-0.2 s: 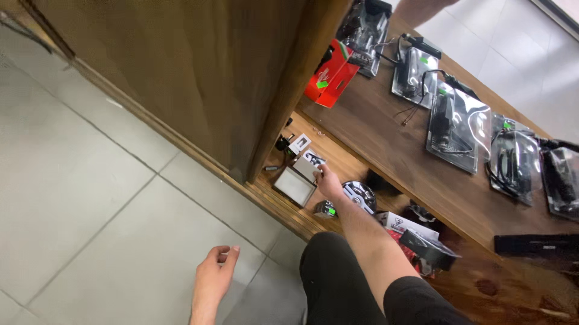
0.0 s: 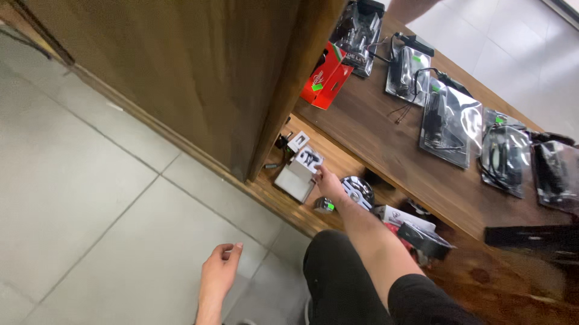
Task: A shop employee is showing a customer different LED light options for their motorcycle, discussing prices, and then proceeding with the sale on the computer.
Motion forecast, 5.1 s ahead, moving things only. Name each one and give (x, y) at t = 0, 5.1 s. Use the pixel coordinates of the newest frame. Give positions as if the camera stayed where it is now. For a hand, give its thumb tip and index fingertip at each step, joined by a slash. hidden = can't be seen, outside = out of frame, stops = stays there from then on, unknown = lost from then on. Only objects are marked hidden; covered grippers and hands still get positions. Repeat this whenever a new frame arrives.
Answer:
left hand: (239, 244)/(235, 250) outside

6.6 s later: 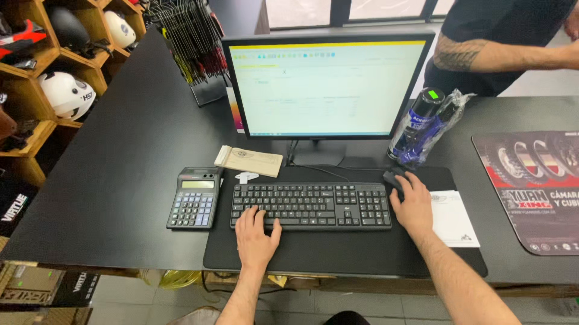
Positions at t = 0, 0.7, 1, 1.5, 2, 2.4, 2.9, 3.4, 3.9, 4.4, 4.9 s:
right hand: (394, 192)/(398, 177) (396, 189)/(398, 178) (395, 190)/(397, 178) (395, 190)/(396, 178) (395, 190)/(396, 178) (394, 191)/(396, 178) (394, 192)/(397, 180) (357, 201)/(359, 191) (309, 219)/(323, 197) stops

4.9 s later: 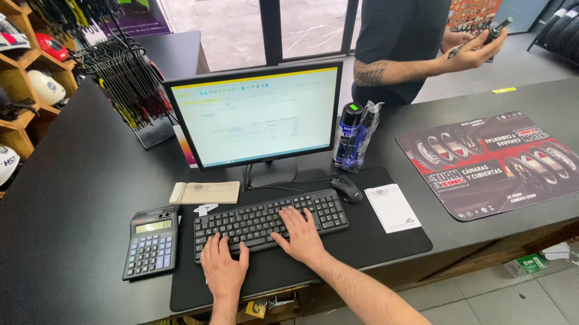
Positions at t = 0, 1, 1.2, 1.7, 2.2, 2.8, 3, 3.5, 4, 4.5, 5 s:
right hand: (273, 235)/(280, 212) (265, 248)/(269, 228) (258, 248)/(263, 230) stops

